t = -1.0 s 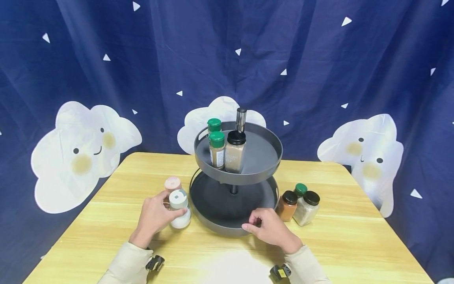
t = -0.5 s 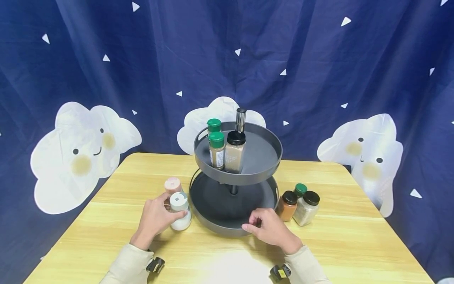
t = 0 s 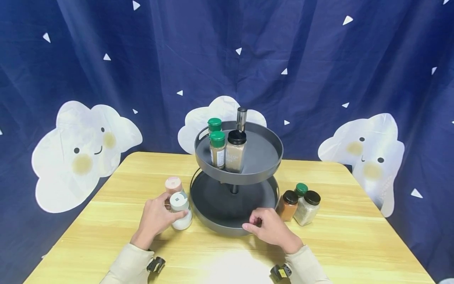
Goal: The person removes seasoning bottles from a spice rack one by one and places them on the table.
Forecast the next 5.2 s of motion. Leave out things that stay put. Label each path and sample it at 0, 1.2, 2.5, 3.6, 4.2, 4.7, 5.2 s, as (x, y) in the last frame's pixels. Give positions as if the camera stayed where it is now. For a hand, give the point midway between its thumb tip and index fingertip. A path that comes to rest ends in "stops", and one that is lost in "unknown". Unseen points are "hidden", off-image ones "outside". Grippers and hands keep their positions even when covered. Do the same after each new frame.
black-lidded jar of brown spice: hidden hidden (216, 188) (226, 197) stops
left hand: (179, 207) (182, 200) (210, 204) (220, 195) (224, 191) (225, 193) (226, 194)
right hand: (246, 229) (226, 233) (239, 226) (247, 229) stops

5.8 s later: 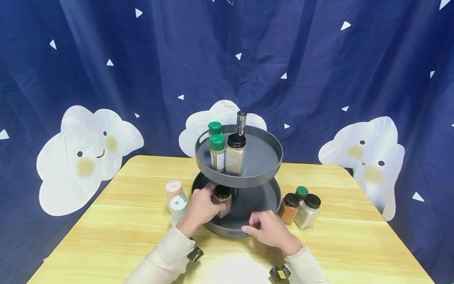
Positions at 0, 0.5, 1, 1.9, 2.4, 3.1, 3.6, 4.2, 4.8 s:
black-lidded jar of brown spice: (223, 200) (216, 198) (211, 196) (205, 194) (200, 190) (193, 185) (191, 179) (181, 177) (170, 178)
left hand: (221, 200) (213, 197) (209, 195) (202, 192) (198, 187) (190, 182) (187, 176) (177, 175) (165, 175)

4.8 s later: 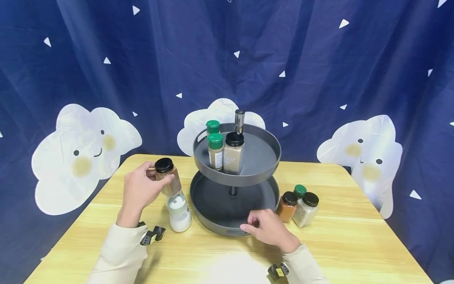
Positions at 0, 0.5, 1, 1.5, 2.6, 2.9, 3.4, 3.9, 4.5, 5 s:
black-lidded jar of brown spice: (167, 177) (158, 180) (150, 185) (150, 192) (158, 203) (159, 205) stops
left hand: (163, 174) (153, 177) (145, 181) (146, 188) (150, 202) (151, 204) (153, 206) (155, 207) (156, 209) (155, 203)

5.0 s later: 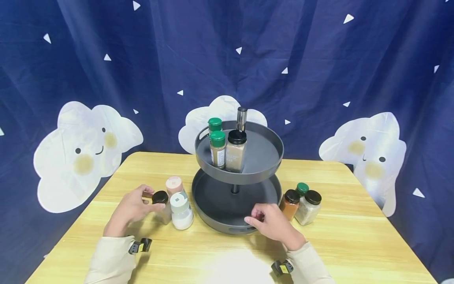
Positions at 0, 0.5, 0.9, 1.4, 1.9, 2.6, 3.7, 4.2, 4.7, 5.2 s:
black-lidded square jar of beige powder: (236, 151) (236, 151) (236, 151) (236, 151) (236, 151) (236, 151) (241, 147) (248, 143) (254, 141) (262, 139)
left hand: (157, 201) (151, 181) (176, 171) (207, 169) (211, 169) (211, 168) unknown
right hand: (249, 223) (254, 212) (258, 191) (245, 148) (236, 144) (237, 146) (242, 143) (250, 139) (257, 136) (265, 135)

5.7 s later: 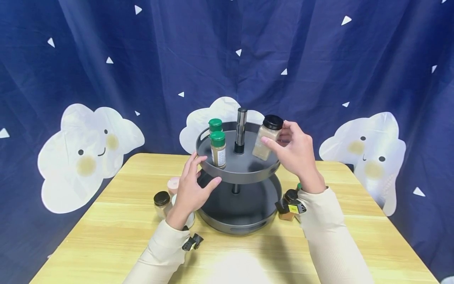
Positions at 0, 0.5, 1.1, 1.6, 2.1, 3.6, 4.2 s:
black-lidded square jar of beige powder: (267, 137) (274, 136) (282, 137) (287, 140) (292, 143) (299, 163) (297, 171)
right hand: (270, 133) (277, 131) (285, 131) (290, 135) (296, 139) (304, 159) (301, 167)

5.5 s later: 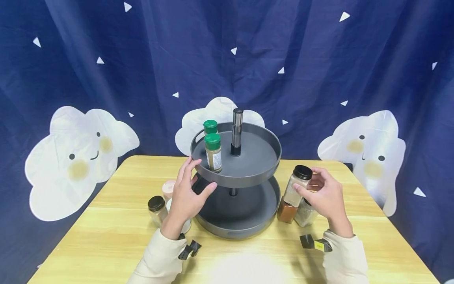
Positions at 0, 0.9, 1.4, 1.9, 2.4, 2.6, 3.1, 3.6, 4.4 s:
black-lidded square jar of beige powder: (297, 186) (296, 196) (295, 202) (292, 210) (290, 216) (289, 218) (287, 223) stops
right hand: (301, 179) (299, 190) (296, 198) (290, 207) (289, 217) (289, 219) (289, 225) (289, 226) (287, 218)

